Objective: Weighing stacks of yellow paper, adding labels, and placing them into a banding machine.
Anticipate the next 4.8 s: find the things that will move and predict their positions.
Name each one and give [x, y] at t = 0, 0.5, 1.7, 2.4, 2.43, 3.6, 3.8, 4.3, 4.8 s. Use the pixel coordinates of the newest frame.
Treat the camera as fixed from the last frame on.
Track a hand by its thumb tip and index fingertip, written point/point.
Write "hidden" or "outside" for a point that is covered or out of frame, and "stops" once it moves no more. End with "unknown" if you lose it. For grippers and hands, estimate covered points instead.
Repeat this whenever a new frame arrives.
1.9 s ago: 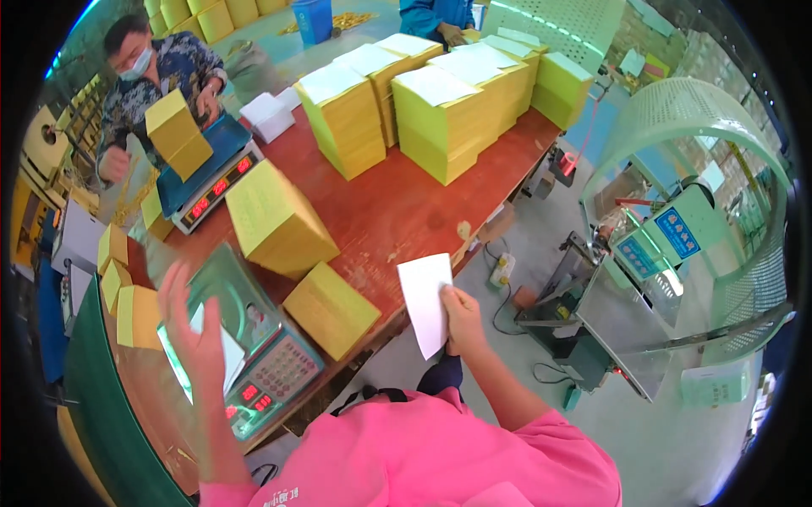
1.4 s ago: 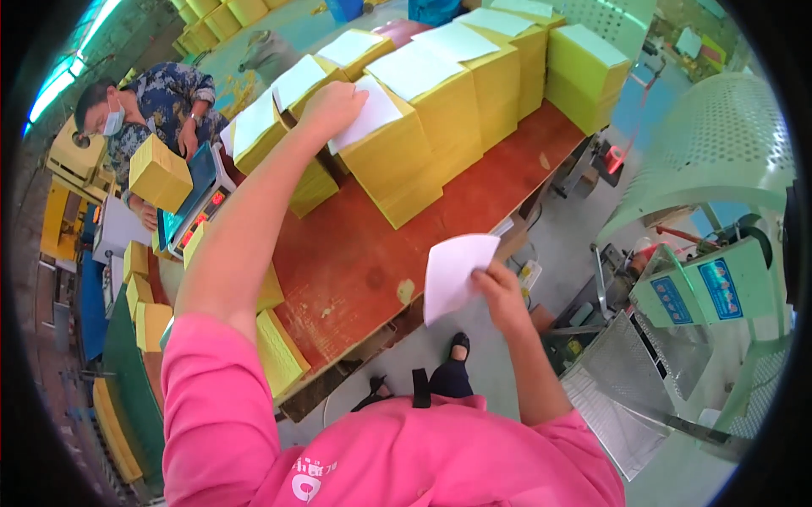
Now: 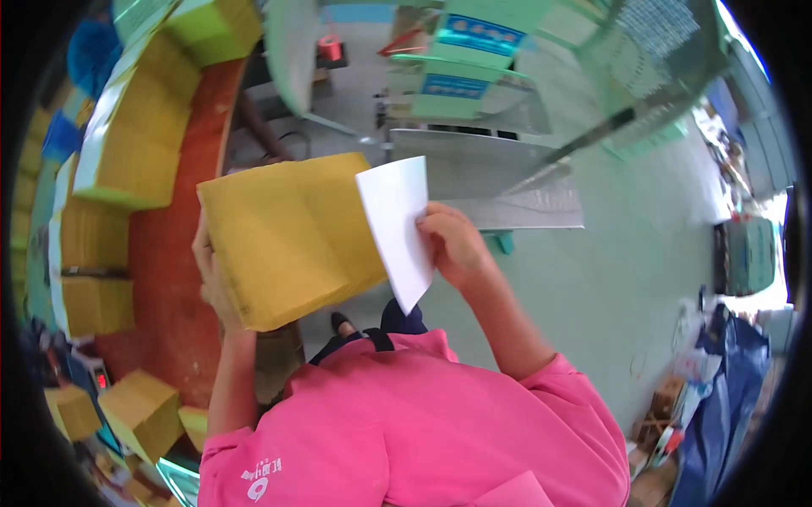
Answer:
stack of yellow paper: [294, 238] [489, 196] [478, 210] [473, 207] [473, 206] [530, 160] [530, 159] [538, 161] [512, 170]
white paper label sheet: [398, 228] [557, 193] [534, 179] [532, 170] [533, 170] hidden hidden hidden hidden
left hand: [229, 242]/[224, 211] [472, 186]/[467, 160] [458, 185]/[453, 180] [443, 187]/[444, 196] [444, 188]/[446, 196] [505, 162]/[497, 154] [507, 154]/[499, 145] [501, 161]/[500, 160] [489, 158]/[483, 158]
right hand: [422, 227]/[407, 220] [563, 195]/[550, 192] [536, 190]/[533, 175] [540, 183]/[530, 174] [539, 183]/[529, 175] [562, 143]/[565, 110] [555, 142]/[555, 112] [533, 143]/[530, 108] [595, 178]/[597, 165]

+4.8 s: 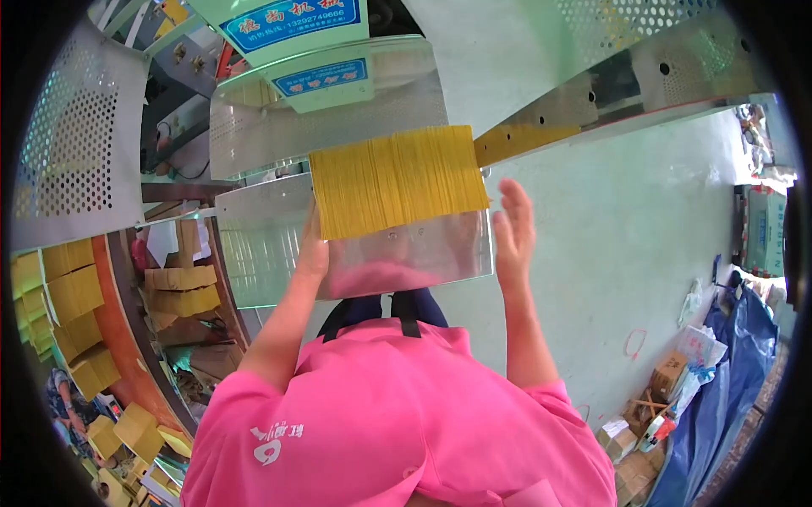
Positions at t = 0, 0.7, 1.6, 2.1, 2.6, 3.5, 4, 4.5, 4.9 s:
stack of yellow paper: [398, 181] [362, 235] [367, 225] [363, 225] [369, 218] [367, 157] [382, 150] [385, 147] [372, 167]
left hand: [319, 206]/[331, 192] [292, 226]/[313, 231] [286, 216]/[309, 224] [283, 218]/[303, 222] [297, 226]/[326, 212] [317, 167]/[317, 147] [331, 154]/[332, 139] [339, 149]/[343, 135] [324, 184]/[326, 166]
right hand: [494, 217]/[505, 188] [422, 226]/[432, 201] [433, 212]/[432, 186] [431, 207]/[427, 181] [433, 195]/[429, 169] [431, 150]/[427, 123] [431, 149]/[430, 123] [434, 146]/[430, 126] [418, 166]/[413, 143]

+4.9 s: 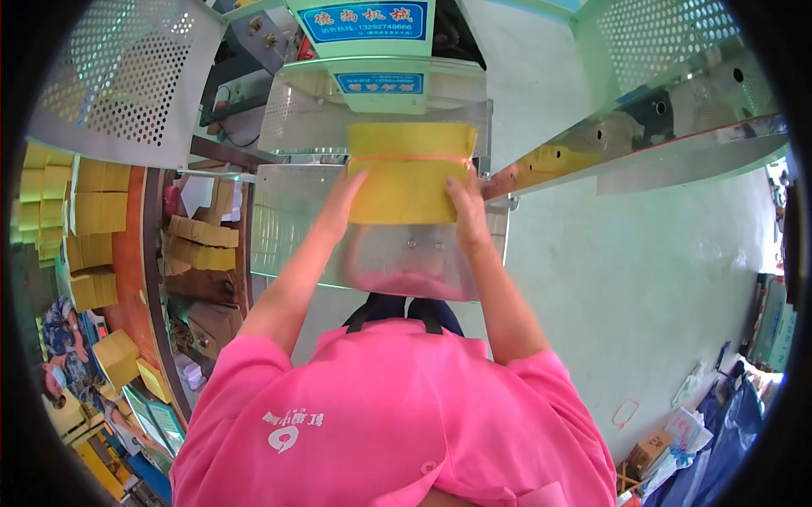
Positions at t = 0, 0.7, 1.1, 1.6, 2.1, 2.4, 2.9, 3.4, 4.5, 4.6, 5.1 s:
stack of yellow paper: [409, 172] [390, 200] [394, 201] [394, 201] [396, 204] [396, 204] [378, 224] [546, 335] [662, 314] [659, 310] [642, 290]
white paper label sheet: hidden hidden hidden hidden hidden hidden [444, 214] [587, 361] [669, 340] [667, 334] [652, 310]
left hand: [360, 176]/[367, 161] [331, 204]/[330, 196] [325, 195]/[327, 192] [330, 189]/[335, 195] [331, 194]/[331, 199] [331, 198]/[333, 199] [335, 214]/[348, 215] [563, 303]/[557, 306] [686, 291]/[675, 299] [683, 288]/[672, 295] [659, 268]/[650, 274]
right hand: [450, 181]/[451, 159] [451, 195]/[453, 179] [459, 194]/[465, 173] [456, 193]/[451, 197] [465, 189]/[452, 188] [457, 190]/[446, 186] [456, 223]/[448, 221] [581, 363]/[580, 352] [666, 337]/[661, 328] [664, 332]/[657, 324] [650, 308]/[643, 302]

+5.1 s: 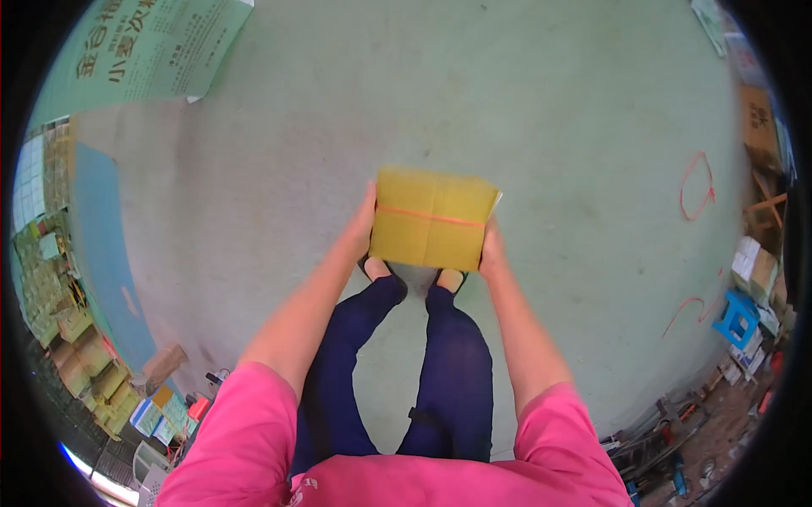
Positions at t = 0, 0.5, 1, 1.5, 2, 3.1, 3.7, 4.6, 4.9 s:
stack of yellow paper: [431, 219] [427, 161] stops
white paper label sheet: [496, 203] [475, 153] hidden hidden hidden hidden hidden hidden hidden
left hand: [373, 183]/[396, 187] [297, 282]/[301, 273] [379, 474]/[388, 463] [514, 471]/[525, 463] outside/[429, 503] outside outside outside outside
right hand: [488, 207]/[470, 204] [457, 255]/[460, 249] [423, 384]/[414, 373] [360, 413]/[358, 406] [361, 498]/[365, 491] outside outside outside outside

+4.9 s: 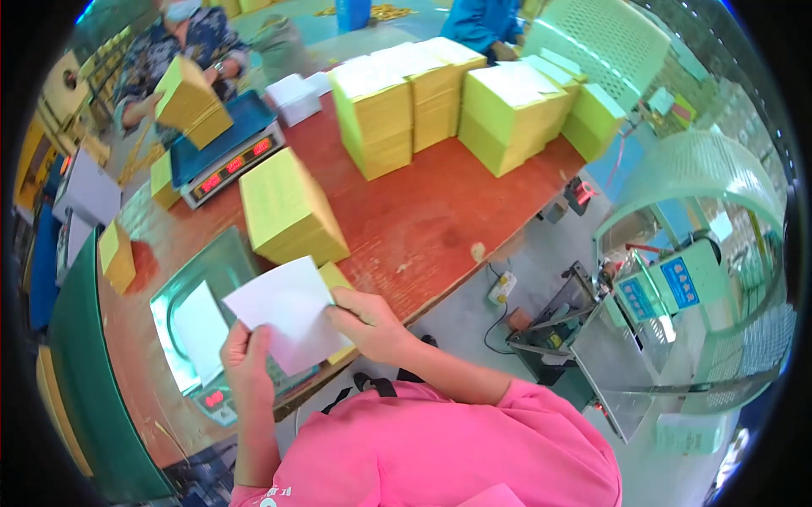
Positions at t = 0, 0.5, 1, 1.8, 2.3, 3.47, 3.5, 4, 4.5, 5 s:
stack of yellow paper: [505, 118] [505, 118] [482, 128] [486, 227] [582, 337] [587, 371] [586, 372] [591, 374] stops
white paper label sheet: [289, 312] [498, 222] [507, 177] [543, 275] [624, 387] [620, 392] [618, 393] hidden hidden hidden
left hand: [260, 328]/[264, 315] [482, 106]/[476, 94] [483, 82]/[471, 84] [506, 172]/[507, 152] [596, 294]/[598, 278] [603, 339]/[598, 337] [603, 339]/[597, 337] [612, 344]/[605, 339] [599, 330]/[593, 338] [601, 332]/[589, 339]
right hand: [328, 311]/[338, 316] [519, 233]/[520, 238] [525, 173]/[519, 167] [535, 265]/[527, 262] [623, 380]/[621, 376] [617, 400]/[612, 395] [615, 400]/[610, 395] [622, 398]/[623, 391] [632, 392]/[630, 387] [645, 389]/[630, 389]

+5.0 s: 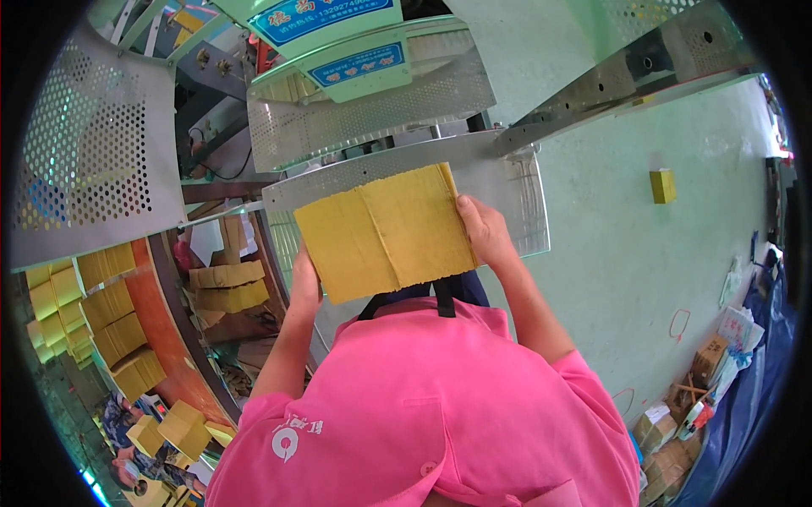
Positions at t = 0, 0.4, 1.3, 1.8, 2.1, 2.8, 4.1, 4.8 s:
stack of yellow paper: [384, 232] [389, 229] [453, 148] [445, 149] [452, 148] [443, 147] [440, 143] [426, 189]
left hand: [303, 237]/[324, 231] [314, 233]/[335, 227] [383, 200]/[389, 181] [380, 189]/[380, 161] [376, 184]/[377, 153] [370, 175]/[372, 149] [354, 165]/[368, 152] [343, 183]/[367, 192]
right hand: [463, 198]/[453, 201] [465, 198]/[447, 200] [541, 173]/[542, 165] [452, 158]/[452, 99] [434, 142]/[437, 83] [401, 140]/[395, 87] [501, 168]/[507, 161] [482, 156]/[499, 175]

